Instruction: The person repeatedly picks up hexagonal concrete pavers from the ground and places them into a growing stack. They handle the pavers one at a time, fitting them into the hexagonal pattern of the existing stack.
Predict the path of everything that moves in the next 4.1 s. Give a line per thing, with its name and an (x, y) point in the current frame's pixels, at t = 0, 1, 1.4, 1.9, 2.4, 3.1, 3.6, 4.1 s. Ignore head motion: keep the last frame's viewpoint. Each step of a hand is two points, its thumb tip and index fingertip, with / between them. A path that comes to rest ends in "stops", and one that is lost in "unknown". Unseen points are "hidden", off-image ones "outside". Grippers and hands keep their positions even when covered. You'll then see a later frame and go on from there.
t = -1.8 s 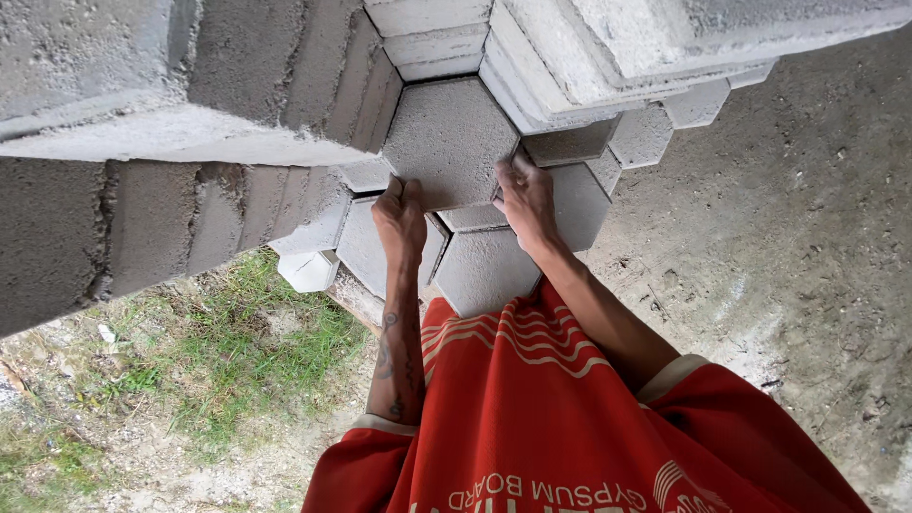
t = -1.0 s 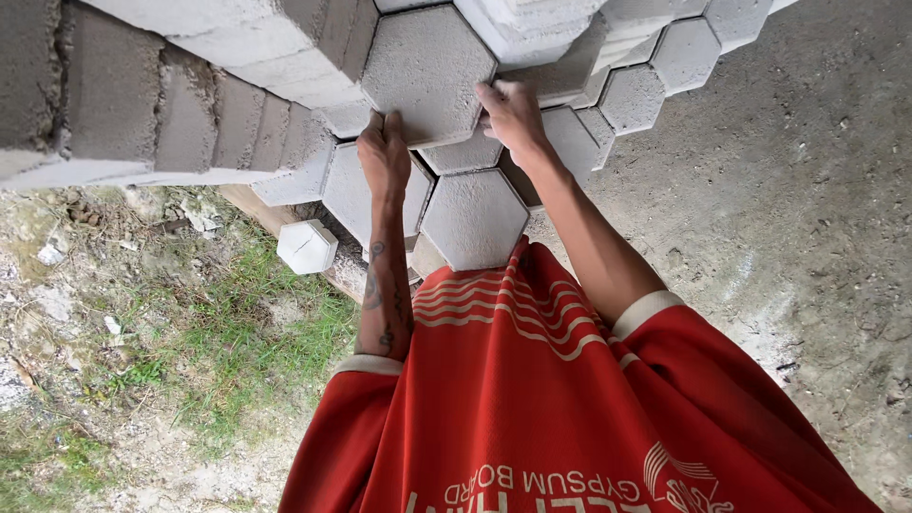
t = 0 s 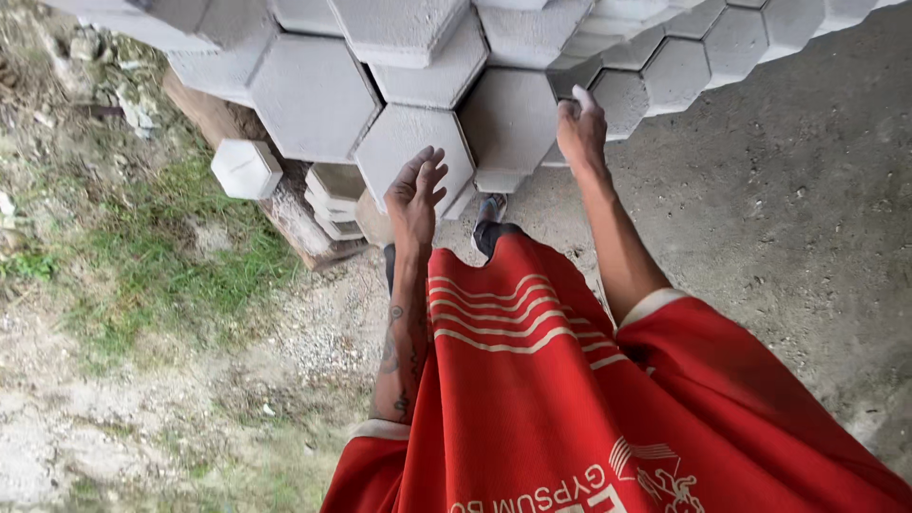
gray hexagonal concrete paver: (509, 120) (532, 150) (541, 149) (545, 151) (586, 147) (379, 52) (379, 9) outside
left hand: (431, 160)/(432, 147) (518, 188)/(494, 182) (550, 197)/(539, 207) (533, 176)/(491, 171) (546, 186)/(526, 145) (316, 63)/(294, 19) (315, 13)/outside (332, 77)/(286, 17)
right hand: (566, 101)/(571, 88) (576, 156)/(597, 144) (581, 130)/(582, 112) (583, 126)/(583, 104) (648, 148)/(647, 124) (441, 56)/(467, 22) (432, 21)/outside (378, 76)/(443, 29)

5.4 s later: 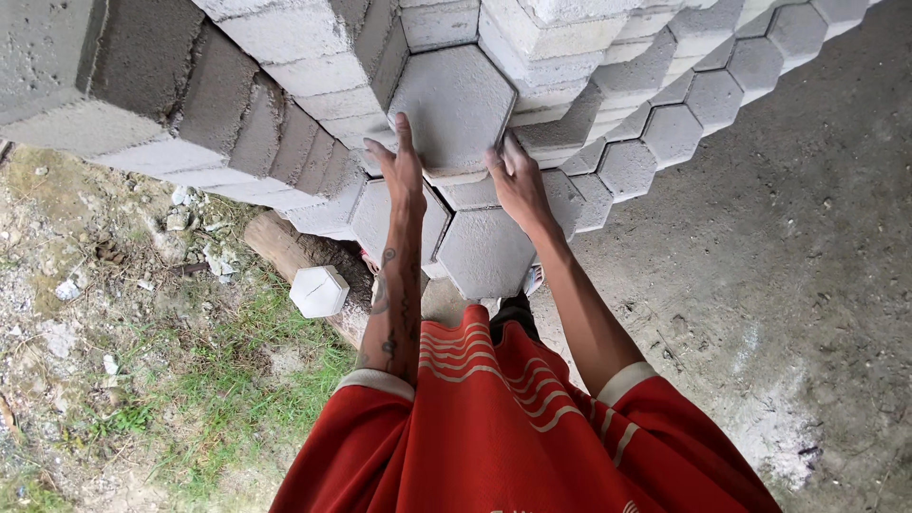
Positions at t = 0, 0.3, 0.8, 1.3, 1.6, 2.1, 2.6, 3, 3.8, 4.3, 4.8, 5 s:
gray hexagonal concrete paver: (452, 110) (446, 115) (455, 130) (456, 133) (457, 127) (450, 108) (449, 104) (423, 74) stops
gray hexagonal concrete paver: (561, 200) (561, 200) (561, 200) (561, 200) (561, 200) (561, 200) (561, 200) (561, 200) (561, 200) (559, 200) (574, 221) (581, 221)
left hand: (406, 116)/(368, 140) (427, 133)/(379, 130) (428, 184)/(387, 167) (425, 195)/(397, 182) (427, 169)/(415, 158) (421, 133)/(408, 126) (426, 139)/(414, 129) (431, 217)/(424, 203) (564, 290)/(567, 290) (543, 285)/(545, 284) (563, 266)/(548, 264) (567, 254)/(554, 256)
right hand: (487, 149)/(506, 131) (496, 161)/(507, 152) (501, 171)/(518, 155) (485, 162)/(519, 157) (480, 146)/(502, 150) (464, 104)/(478, 114) (470, 119)/(480, 122) (524, 192)/(531, 186) (584, 188)/(581, 184) (591, 197)/(586, 182) (601, 228)/(601, 231) (609, 217)/(612, 216)

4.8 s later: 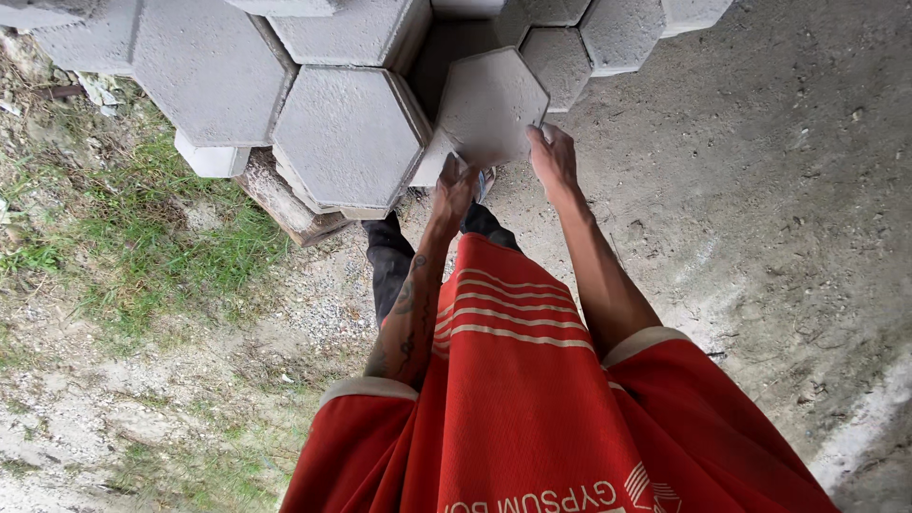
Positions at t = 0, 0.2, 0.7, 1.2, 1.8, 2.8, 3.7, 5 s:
gray hexagonal concrete paver: (492, 107) (496, 111) (494, 107) (492, 105) (496, 110) (175, 45) outside outside
left hand: (476, 169)/(464, 161) (480, 155)/(470, 152) (477, 141)/(433, 134) (480, 147)/(440, 129) (484, 155)/(441, 120) (123, 128)/(29, 17) outside outside
right hand: (531, 123)/(537, 126) (542, 109)/(555, 105) (533, 75)/(533, 64) (540, 72)/(537, 74) (538, 74)/(548, 80) (308, 93)/outside (14, 67)/outside outside

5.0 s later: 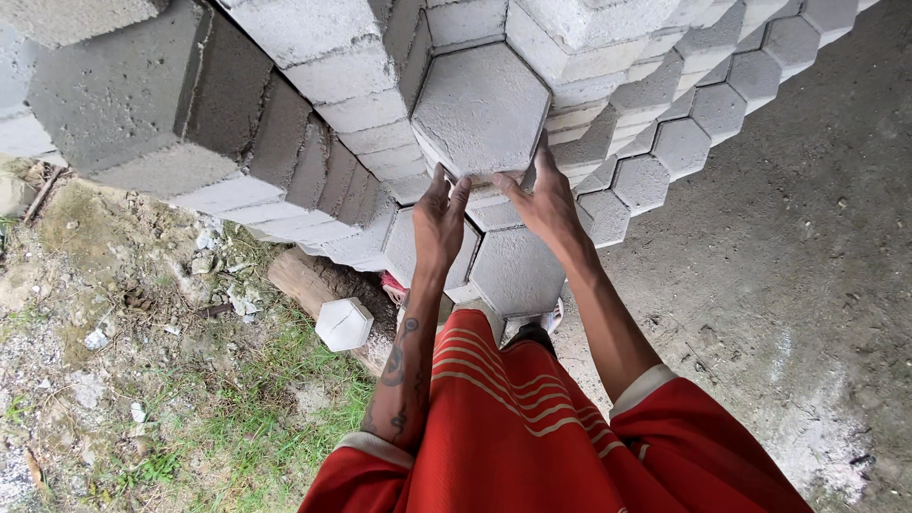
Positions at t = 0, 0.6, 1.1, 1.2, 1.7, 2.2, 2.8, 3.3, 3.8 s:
gray hexagonal concrete paver: (482, 110) (481, 102) (496, 128) stops
gray hexagonal concrete paver: (558, 224) (558, 224) (558, 224) (558, 224) (558, 224) (558, 224) (578, 231) (576, 235) (578, 245)
left hand: (469, 173)/(440, 162) (466, 166)/(454, 160) (519, 238)/(513, 222) (555, 260)/(551, 246) (612, 315)/(612, 312) (579, 272)/(569, 274) (570, 276)/(559, 273) (565, 283)/(558, 281) (569, 275)/(555, 277)
right hand: (496, 168)/(543, 138) (516, 155)/(525, 175) (599, 207)/(588, 192) (629, 222)/(614, 211) (631, 250)/(630, 246) (579, 213)/(583, 212) (604, 214)/(599, 198) (582, 211)/(572, 219) (598, 229)/(602, 233)

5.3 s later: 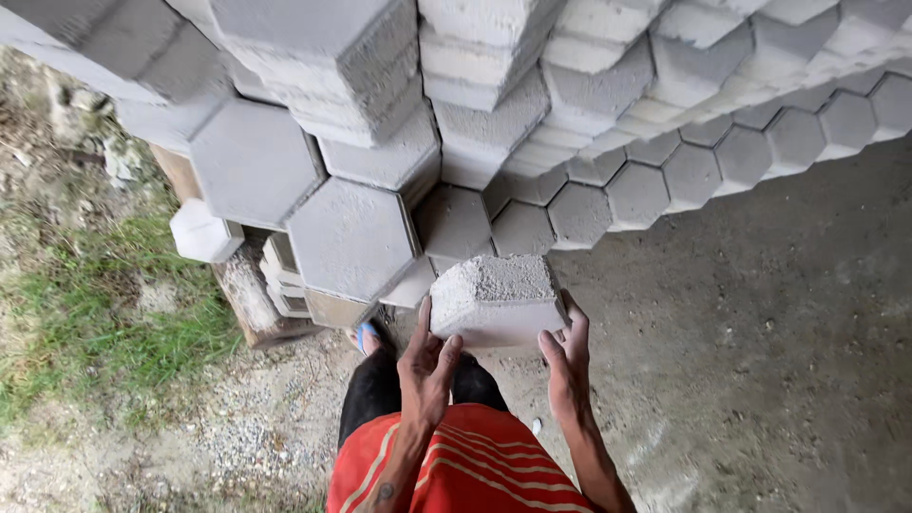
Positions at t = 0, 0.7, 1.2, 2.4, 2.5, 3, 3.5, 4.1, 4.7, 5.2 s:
gray hexagonal concrete paver: (496, 304) (224, 32) outside outside outside outside hidden hidden hidden hidden
left hand: (454, 336)/(426, 297) (139, 29)/(140, 0) outside (228, 4)/outside (232, 9)/outside (233, 193)/(221, 146) (374, 334)/(382, 314) (456, 297)/(455, 294) (436, 279)/(440, 285) (430, 287)/(433, 288)
right hand: (543, 333)/(560, 292) (280, 50)/(392, 6) (262, 86)/(404, 16) outside (252, 3)/outside (302, 146)/(339, 104) (418, 313)/(417, 298) (516, 276)/(515, 266) (467, 208)/(461, 192) (458, 202)/(451, 180)

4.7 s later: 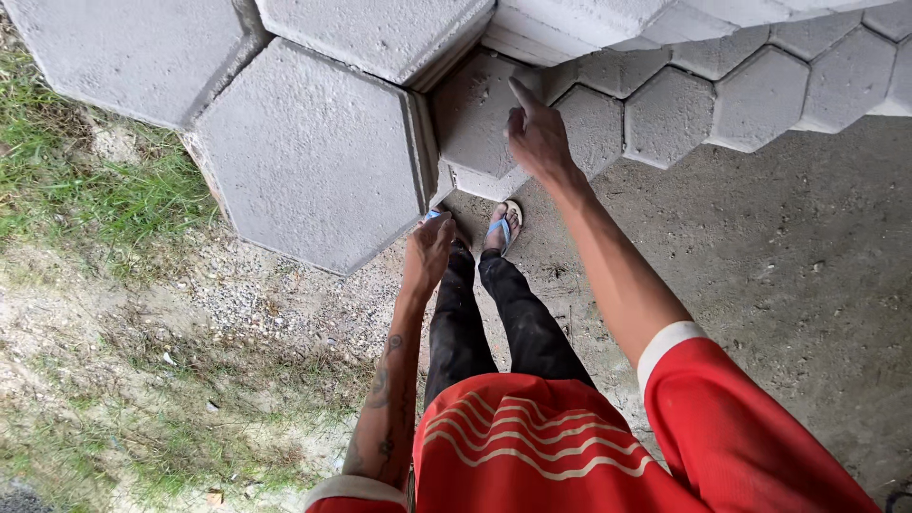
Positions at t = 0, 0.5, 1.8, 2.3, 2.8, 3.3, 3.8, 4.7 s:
left hand: (451, 221)/(457, 224) (442, 230)/(446, 225) (435, 248)/(438, 229) (441, 226)/(449, 223) (453, 228)/(456, 222) (452, 232)/(454, 227) (453, 233)/(458, 229) (457, 232)/(464, 229)
right hand: (513, 111)/(508, 79) (501, 96)/(495, 56) (501, 113)/(483, 113) (499, 147)/(485, 141) (495, 125)/(475, 128) (489, 134)/(467, 109) (477, 130)/(458, 106) (488, 139)/(466, 115)

